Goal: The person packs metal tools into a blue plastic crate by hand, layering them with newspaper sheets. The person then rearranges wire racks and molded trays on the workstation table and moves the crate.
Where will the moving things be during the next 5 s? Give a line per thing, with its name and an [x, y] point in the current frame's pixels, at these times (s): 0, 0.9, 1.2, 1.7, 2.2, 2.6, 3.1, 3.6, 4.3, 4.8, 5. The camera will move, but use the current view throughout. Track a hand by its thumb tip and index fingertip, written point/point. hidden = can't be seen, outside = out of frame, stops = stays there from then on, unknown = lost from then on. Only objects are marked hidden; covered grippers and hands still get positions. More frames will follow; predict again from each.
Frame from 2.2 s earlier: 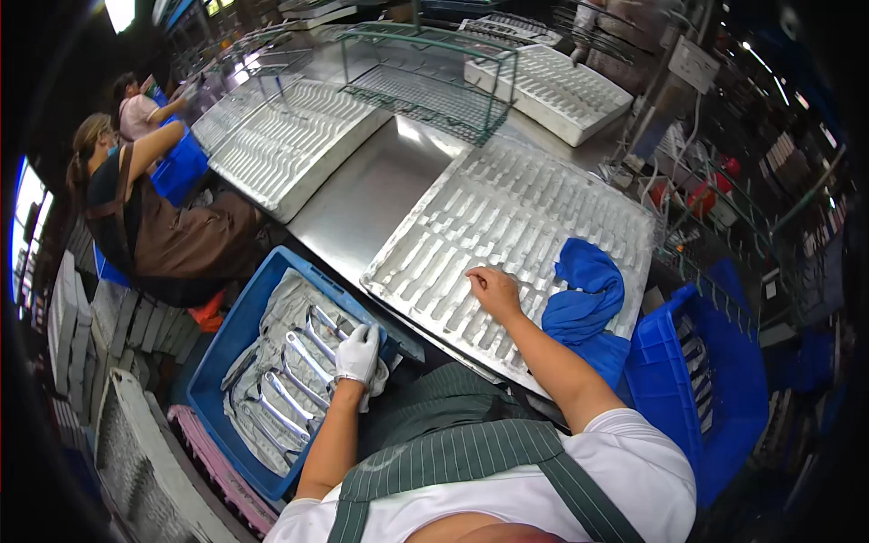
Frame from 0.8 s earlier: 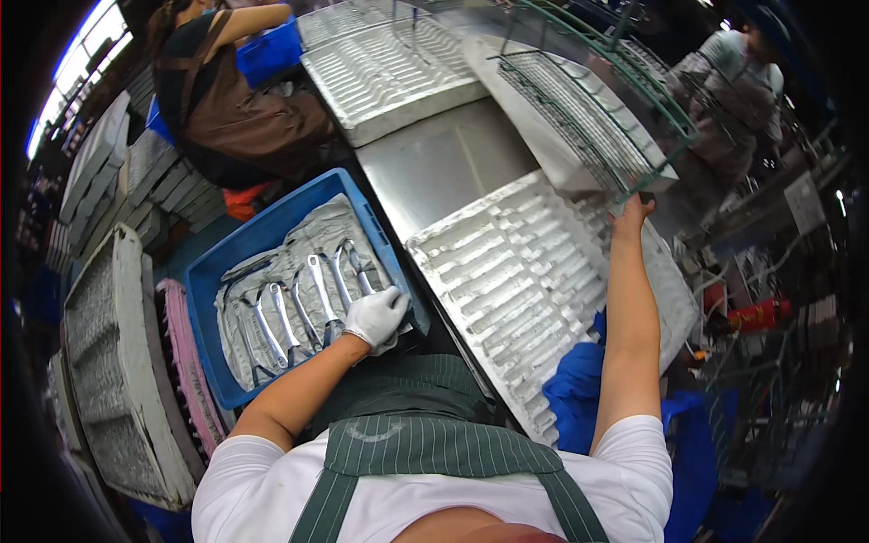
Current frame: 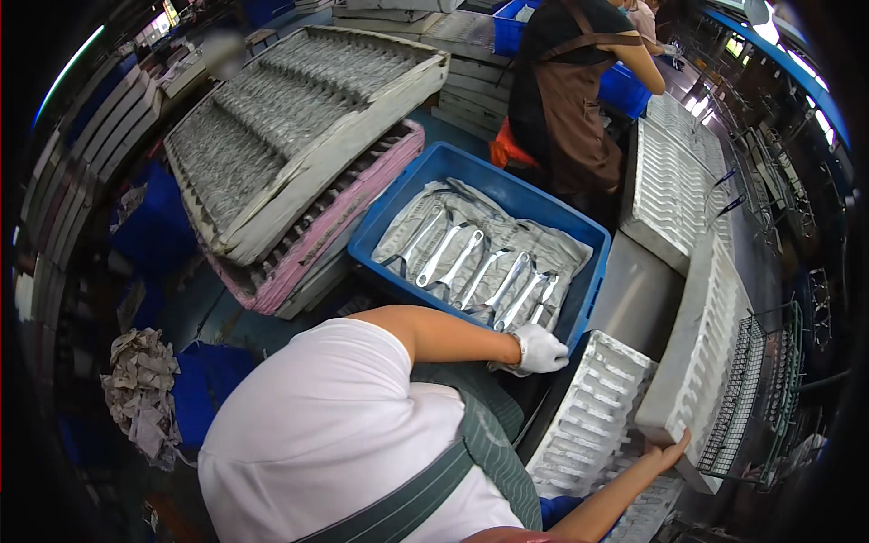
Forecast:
white molded foam tray: [699, 346] [477, 198] [408, 56] [350, 77] stops
left hand: [565, 363]/[553, 357] [507, 408]/[524, 399] [518, 394]/[524, 386] [541, 344]/[533, 337] [541, 349]/[535, 343] [545, 350]/[539, 345] [541, 348]/[537, 344] stops
right hand: [688, 430]/[682, 429] [527, 378]/[552, 344] [419, 169]/[487, 147] outside outside unknown

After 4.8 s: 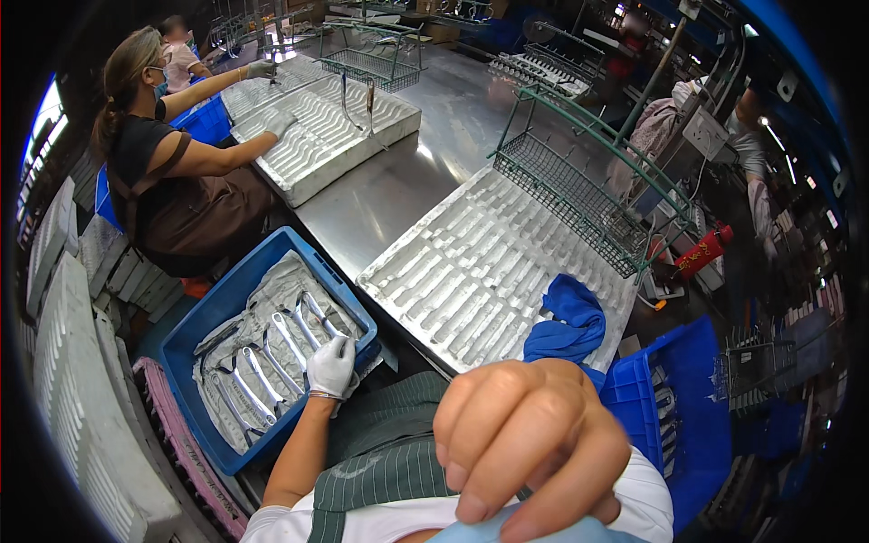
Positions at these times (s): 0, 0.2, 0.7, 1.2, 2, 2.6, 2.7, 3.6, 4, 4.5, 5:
left hand: [350, 342]/[346, 345] [350, 342]/[346, 344] [352, 342]/[347, 345] [353, 342]/[349, 344] [354, 342]/[349, 345] [357, 340]/[351, 344] [355, 342]/[350, 347] [275, 306]/[293, 301] [299, 309]/[313, 305] [343, 319]/[327, 327] [359, 333]/[359, 329]
right hand: [633, 489]/[522, 519] outside [632, 515]/outside [579, 529]/[455, 535] [578, 530]/outside [598, 433]/[554, 422] [627, 427]/[585, 419] [373, 394]/[348, 370] [367, 381]/[344, 341] [374, 323]/[373, 316] [358, 355]/[356, 342]

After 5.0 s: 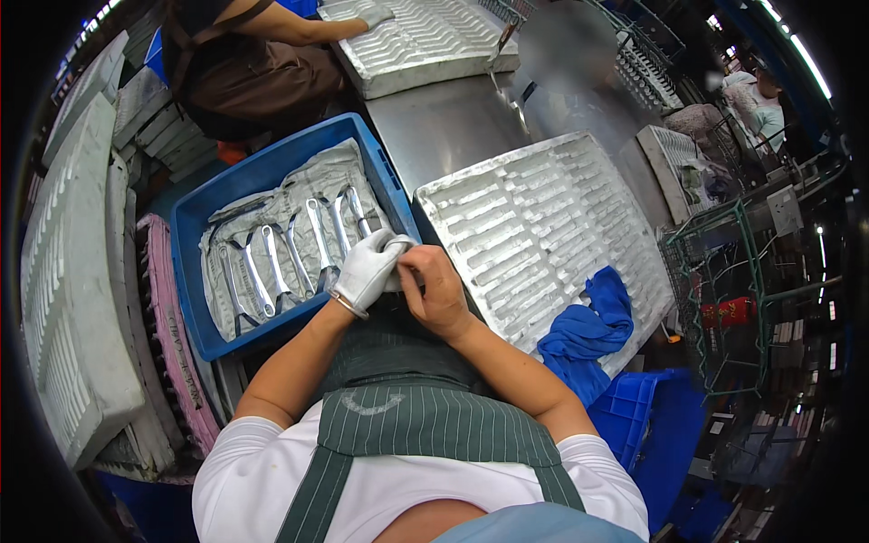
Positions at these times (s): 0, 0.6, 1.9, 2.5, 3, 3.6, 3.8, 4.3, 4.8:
chrome forked metal handle: [501, 48] [501, 48] [557, 118] [359, 160] [320, 168] [332, 174] [320, 176] stops
chrome forked metal handle: [490, 30] [490, 30] [490, 30] [490, 30] [490, 30] [490, 30] [490, 30] [520, 110] [324, 181]
left hand: [404, 248]/[404, 243] [454, 317]/[436, 320] [391, 284]/[382, 264] [375, 205]/[359, 166] [309, 181]/[310, 171] [329, 181]/[322, 170] [393, 258]/[386, 237] [415, 275]/[408, 251] [384, 209]/[374, 177]
right hand: [400, 271]/[404, 257] [412, 244]/[403, 258] [533, 124]/[534, 132] [430, 166]/[426, 155] [466, 256]/[476, 237] [468, 250]/[476, 235] [541, 157]/[557, 155] [509, 121]/[506, 123] [401, 216]/[404, 204]

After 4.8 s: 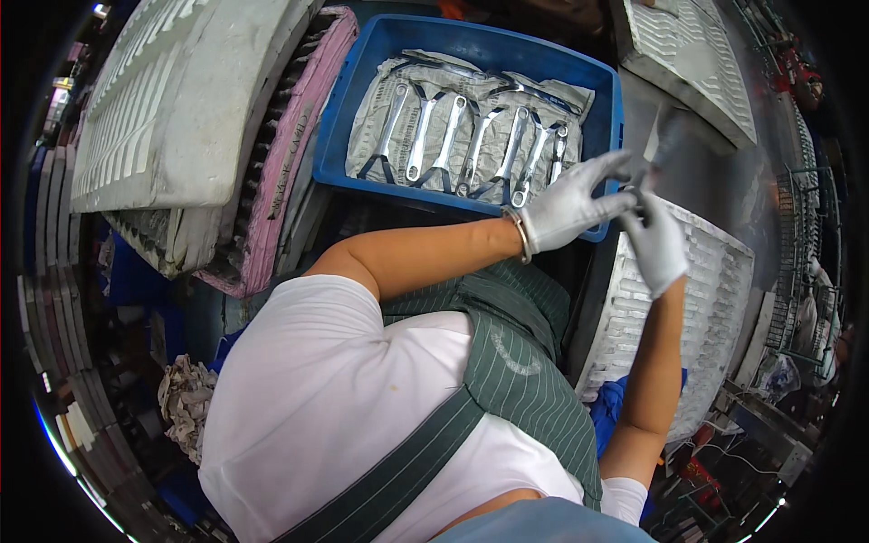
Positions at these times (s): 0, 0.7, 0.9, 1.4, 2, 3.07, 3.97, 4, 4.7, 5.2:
chrome forked metal handle: [654, 160] [386, 121] [388, 124] [387, 125] [403, 121] [377, 112] stops
left hand: [633, 203]/[625, 156] [395, 130]/[400, 129] [379, 138]/[383, 138] [393, 110]/[409, 96] [419, 99]/[416, 101] [390, 82]/[399, 69] [456, 223]/[470, 210] [451, 245]/[466, 234] [392, 233]/[394, 229] [428, 208]/[440, 196]
right hand: [620, 208]/[626, 198] [621, 250]/[632, 232] [615, 251]/[627, 232] [603, 255]/[613, 238] [600, 261]/[607, 250] [588, 250]/[591, 238] [598, 254]/[606, 244] [597, 253]/[606, 243] [600, 251]/[607, 242] [594, 249]/[598, 247]

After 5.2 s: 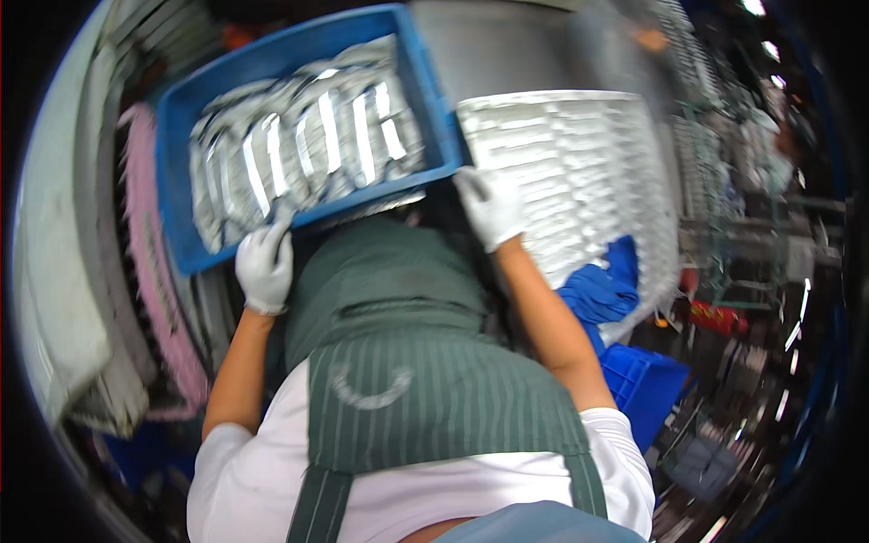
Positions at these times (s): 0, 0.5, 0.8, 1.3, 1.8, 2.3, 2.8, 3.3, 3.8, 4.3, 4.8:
left hand: [285, 238]/[286, 222] [330, 206]/[314, 194] [336, 223]/[317, 206] [335, 219]/[315, 209] [322, 198]/[318, 187] unknown
right hand: [460, 180]/[464, 176] [457, 179]/[460, 173] [455, 185]/[457, 178] [460, 180]/[462, 174] [460, 179]/[460, 174] [461, 177]/[460, 171] [459, 178]/[457, 174] [463, 176]/[460, 197] [465, 178]/[456, 189] [467, 177]/[459, 183] [461, 172]/[451, 181]

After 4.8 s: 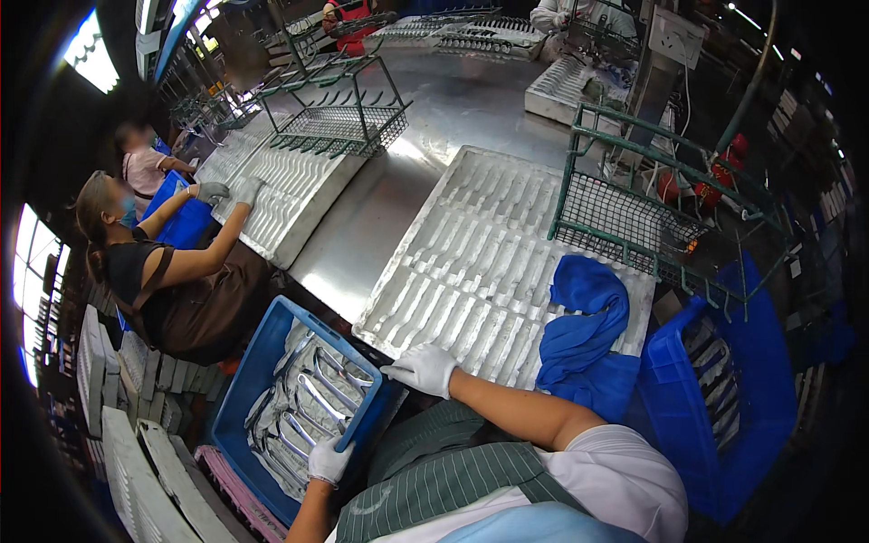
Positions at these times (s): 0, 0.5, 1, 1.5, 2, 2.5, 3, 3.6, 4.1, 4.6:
right hand: [386, 372]/[399, 374] [386, 372]/[400, 374] [386, 373]/[399, 374] [385, 374]/[400, 374] [385, 376]/[400, 375] [386, 374]/[399, 374] [386, 365]/[389, 349] [393, 363]/[393, 359] stops

